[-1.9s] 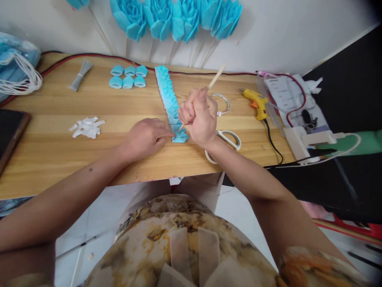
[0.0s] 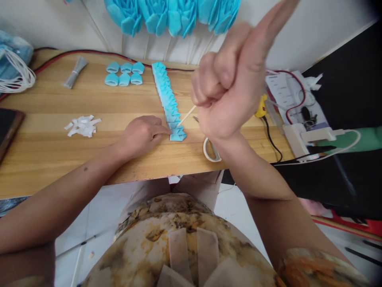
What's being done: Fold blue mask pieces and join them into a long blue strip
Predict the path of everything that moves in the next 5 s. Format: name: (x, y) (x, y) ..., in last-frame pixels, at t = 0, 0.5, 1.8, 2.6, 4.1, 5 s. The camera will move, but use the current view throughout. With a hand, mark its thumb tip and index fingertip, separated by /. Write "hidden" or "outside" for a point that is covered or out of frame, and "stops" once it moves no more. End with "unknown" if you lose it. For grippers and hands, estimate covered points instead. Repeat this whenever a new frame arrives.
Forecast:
wooden skewer stick: (218, 81) (202, 99) (216, 98) (202, 100) (202, 108) (215, 108)

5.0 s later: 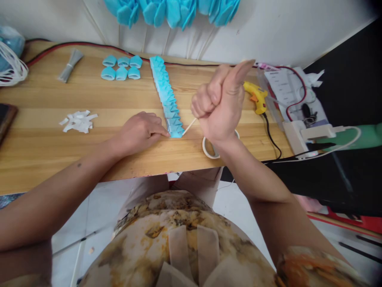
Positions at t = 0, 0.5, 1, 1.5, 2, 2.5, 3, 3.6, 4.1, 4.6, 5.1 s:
wooden skewer stick: (214, 100) (217, 98) (222, 83) (200, 92) (195, 89) (199, 85) (207, 75) (232, 56) (209, 78) (206, 80) (225, 64)
left hand: (163, 130)/(168, 138) (163, 130)/(168, 138) (163, 131)/(169, 138) (162, 130)/(169, 138) (161, 129)/(169, 137) (160, 127)/(169, 133) (160, 128)/(169, 132) (160, 127)/(169, 132) (161, 127)/(169, 133) (158, 125)/(169, 131) (157, 124)/(168, 128)
right hand: (283, 26)/(220, 100) (293, 23)/(223, 95) (271, 10)/(221, 91) (260, 1)/(210, 91) (224, 42)/(196, 96) (242, 45)/(192, 90) unknown

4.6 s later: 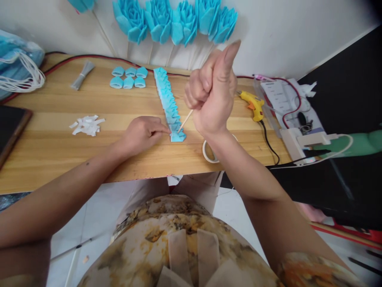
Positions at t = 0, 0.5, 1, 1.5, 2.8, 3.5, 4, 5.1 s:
wooden skewer stick: (205, 91) (221, 79) (211, 67) (200, 85) (204, 83) (203, 90) (207, 98) (198, 99)

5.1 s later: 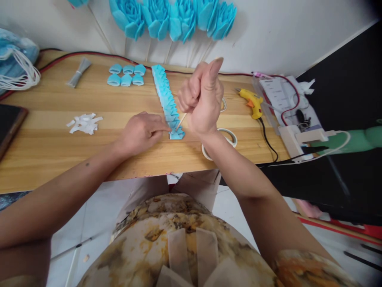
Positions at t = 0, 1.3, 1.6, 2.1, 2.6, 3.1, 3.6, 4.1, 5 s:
wooden skewer stick: (198, 96) (210, 92) (208, 91) (196, 96) (214, 90) (209, 100) (202, 105) (219, 88) (214, 86)
right hand: (235, 47)/(194, 96) (252, 28)/(207, 99) (261, 30)/(203, 95) (246, 27)/(199, 94) (241, 40)/(205, 95) (263, 38)/(210, 103) (256, 41)/(208, 103) outside/(224, 91) (277, 8)/(212, 85)

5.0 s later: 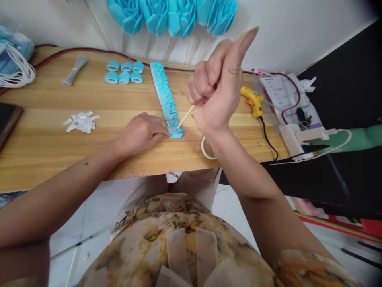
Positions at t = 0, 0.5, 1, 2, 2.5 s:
wooden skewer stick: (213, 83) (268, 52) (250, 115) (259, 109) (259, 109)
folded blue mask petal: (138, 67) (138, 67) (138, 67) (138, 64) (149, 108)
folded blue mask petal: (136, 77) (136, 77) (136, 77) (137, 77) (144, 125)
left hand: (162, 131)/(169, 137) (162, 131)/(167, 137) (160, 129)/(168, 135) (141, 78)/(143, 68) (149, 125)/(150, 117)

